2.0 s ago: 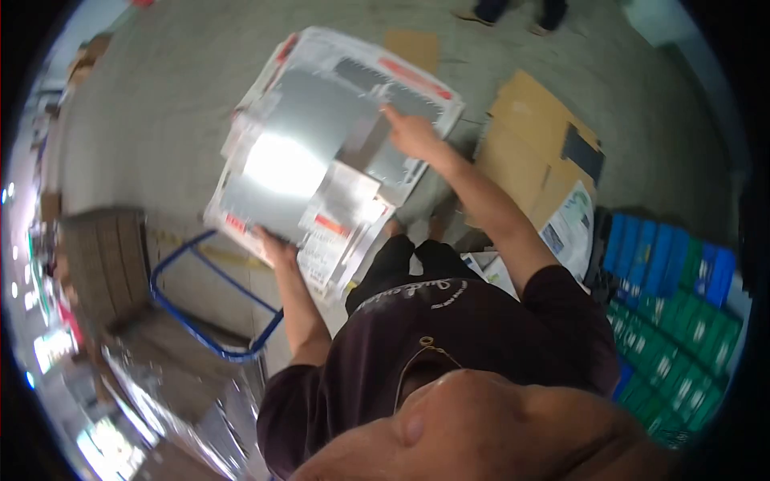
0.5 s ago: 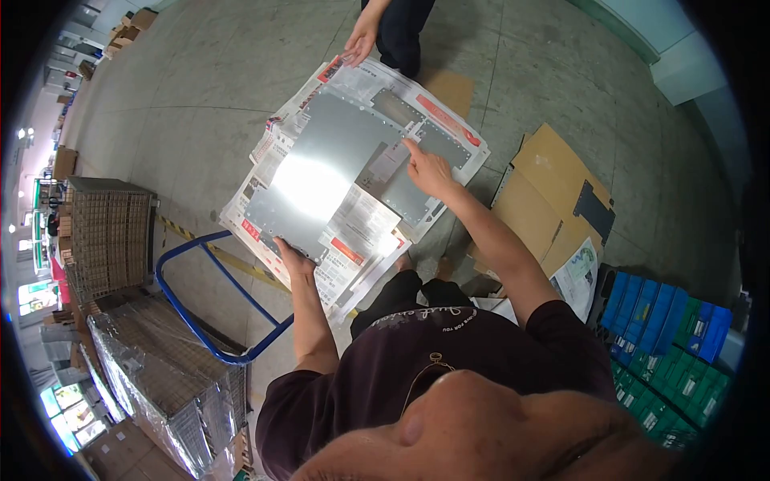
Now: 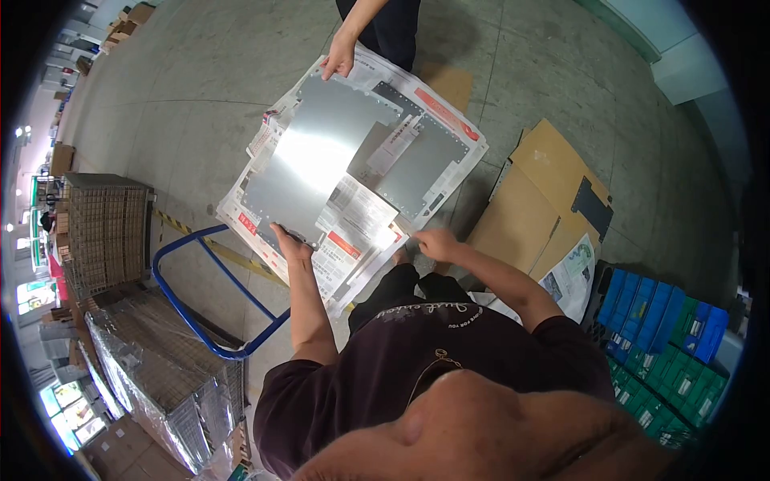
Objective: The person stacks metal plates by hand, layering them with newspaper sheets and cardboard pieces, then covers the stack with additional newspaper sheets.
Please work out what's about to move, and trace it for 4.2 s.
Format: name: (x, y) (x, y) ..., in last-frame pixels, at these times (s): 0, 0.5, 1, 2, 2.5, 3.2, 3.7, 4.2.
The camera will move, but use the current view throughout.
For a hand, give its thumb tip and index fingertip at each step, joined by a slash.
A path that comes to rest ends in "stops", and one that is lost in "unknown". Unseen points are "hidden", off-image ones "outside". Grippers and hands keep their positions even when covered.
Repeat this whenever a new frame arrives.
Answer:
perforated metal plate: (313, 159) outside outside outside outside outside outside (347, 65)
left hand: (271, 220)/(284, 208) (269, 200)/(288, 189) (342, 243)/(352, 245) (354, 246)/(361, 248) unknown
right hand: (422, 244)/(415, 236) (424, 269)/(416, 263) (428, 259)/(423, 253) (427, 259)/(422, 252) (426, 259)/(422, 254) (426, 259)/(420, 253) (428, 255)/(423, 250) (418, 232)/(414, 227)

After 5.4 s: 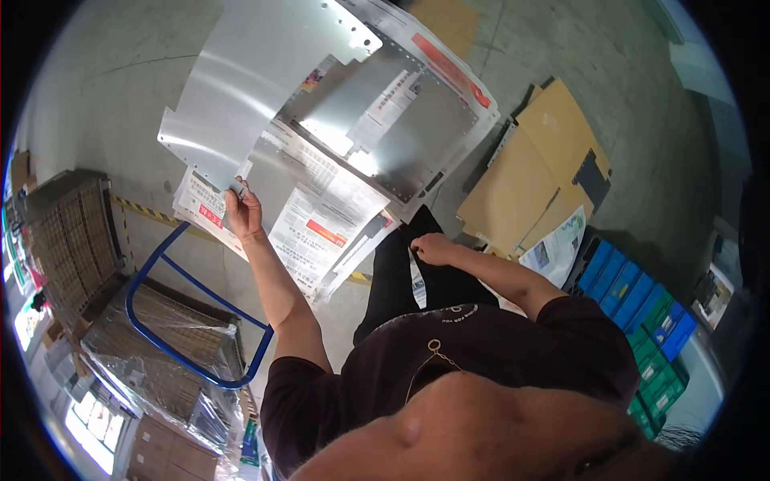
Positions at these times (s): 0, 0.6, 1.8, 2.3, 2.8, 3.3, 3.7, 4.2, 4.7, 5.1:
perforated metal plate: (253, 78) (202, 110) (170, 392) (173, 436) (172, 428) (149, 435) (155, 474) stops
left hand: (227, 194)/(231, 179) (229, 204)/(230, 190) (259, 288)/(257, 282) (260, 308)/(257, 299) (260, 311)/(257, 305) (230, 348)/(225, 340) (233, 353)/(230, 341) (342, 305)/(346, 303) (314, 276)/(318, 269) (327, 286)/(330, 283)
right hand: (420, 252)/(415, 249) (419, 253)/(413, 250) (340, 133)/(331, 134) (261, 179)/(252, 176) (252, 192)/(244, 189) (233, 252)/(238, 252) (316, 300)/(324, 296) outside outside outside

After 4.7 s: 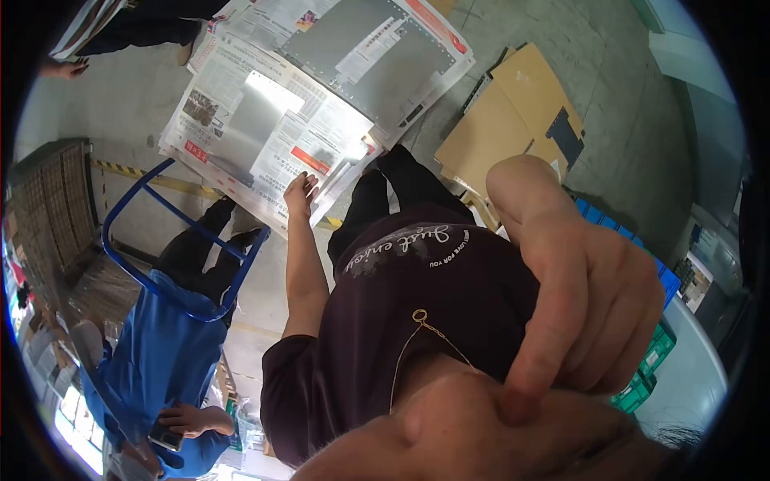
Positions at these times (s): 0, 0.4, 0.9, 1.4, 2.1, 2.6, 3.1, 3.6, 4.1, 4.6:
left hand: (303, 177)/(307, 174) (313, 198)/(316, 197) (311, 186)/(315, 184) (310, 212)/(313, 211) (313, 206)/(317, 205) (300, 232)/(302, 230) (303, 231)/(305, 229) (311, 225)/(314, 224) (303, 162)/(306, 160) (362, 192)/(361, 192)
right hand: (570, 370)/(577, 347) (568, 360)/(575, 346) (514, 392)/(525, 381) (484, 428)/(508, 404) (406, 467)/(454, 436) outside outside outside/(499, 437) (614, 364)/(593, 350) (491, 187)/(486, 189)

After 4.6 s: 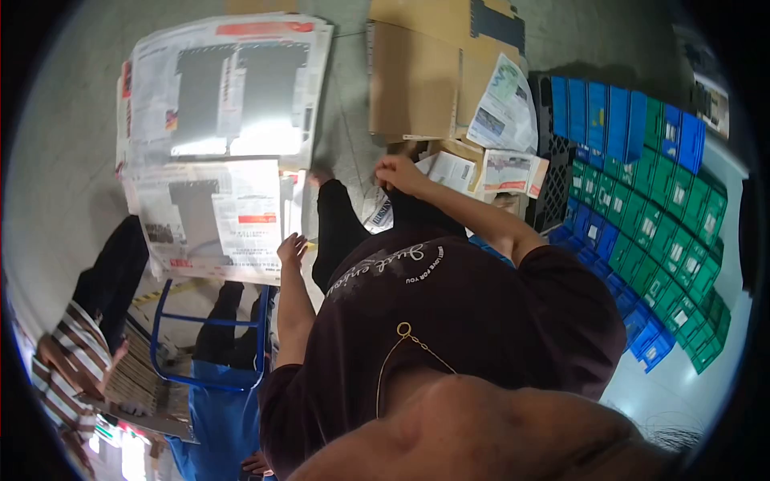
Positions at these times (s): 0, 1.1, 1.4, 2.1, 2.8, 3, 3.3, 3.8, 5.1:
perforated metal plate: (497, 22) hidden hidden hidden (404, 41) (362, 75) (320, 134) (268, 205) (293, 217)
left hand: (293, 234)/(296, 231) (375, 88)/(372, 90) (356, 86)/(353, 89) unknown
right hand: (378, 173)/(376, 177) (463, 75)/(462, 80) (467, 34)/(476, 38) unknown

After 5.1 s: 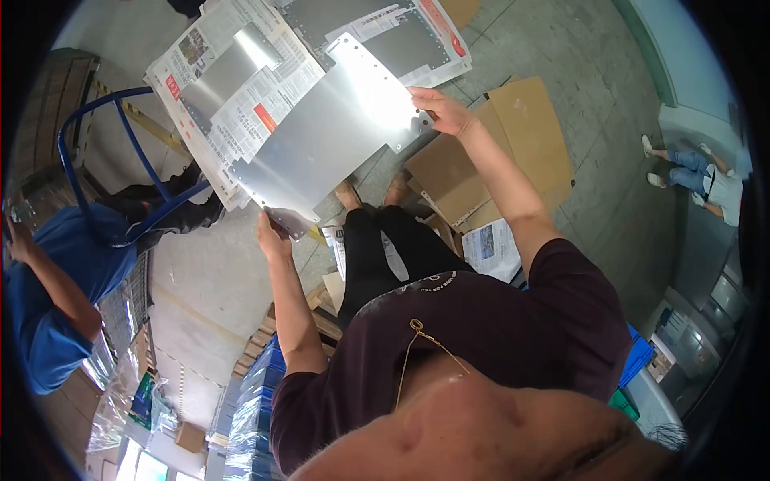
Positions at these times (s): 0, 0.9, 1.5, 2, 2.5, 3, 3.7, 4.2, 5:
perforated metal plate: (331, 135) (282, 112) (264, 133) (255, 141) (255, 144) (259, 140) (265, 129) stops
left hand: (262, 213)/(270, 208) (246, 184)/(253, 175) (231, 201)/(237, 193) (226, 206)/(232, 199) (222, 208)/(227, 202) (217, 186)/(221, 183) (227, 159)/(230, 162) (231, 160)/(224, 164) (230, 160)/(222, 164)
right hand: (413, 101)/(396, 93) (375, 65)/(364, 48) (346, 86)/(337, 73) (331, 99)/(320, 84) (323, 109)/(318, 97) (320, 129)/(318, 134) (314, 119)/(313, 122) stops

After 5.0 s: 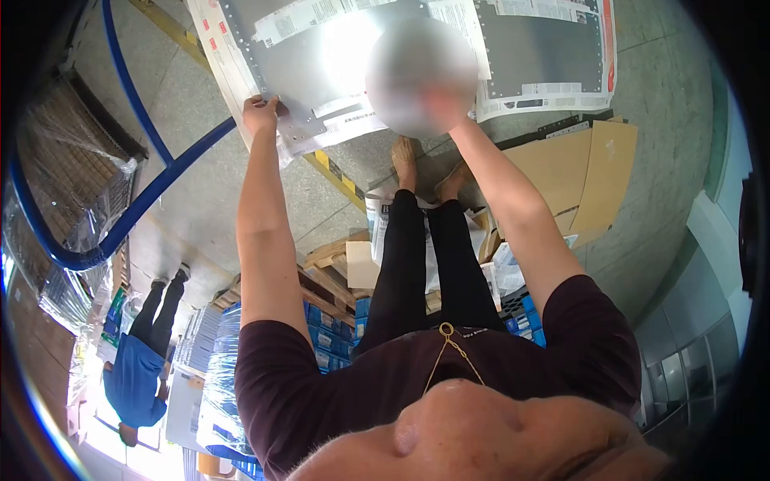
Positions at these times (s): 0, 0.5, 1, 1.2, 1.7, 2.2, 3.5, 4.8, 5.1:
perforated metal plate: (337, 63) (345, 65) (360, 54) (356, 59) (356, 59) (356, 59) hidden hidden hidden
yellowish cardboard sheet with tape patch: (611, 176) (611, 176) (611, 176) (611, 176) (611, 176) (611, 176) (595, 171) (540, 178) (562, 194)
brown cardboard sheet: (553, 174) (553, 174) (553, 174) (553, 174) (553, 174) (553, 174) (548, 176) (542, 195) (568, 209)
left hand: (278, 98)/(263, 100) (276, 98)/(261, 99) (303, 109)/(293, 113) (358, 117)/(359, 116) (370, 108)/(362, 109) (394, 164)/(389, 160) (537, 153)/(523, 140) (540, 176)/(535, 160) (563, 203)/(558, 196)
right hand: (434, 86)/(429, 89) (432, 88)/(428, 90) (478, 76)/(481, 81) (466, 73)/(474, 80) (468, 93)/(470, 90) (480, 195)/(479, 199) (573, 221)/(570, 221) (512, 200)/(504, 196) (526, 226)/(521, 220)

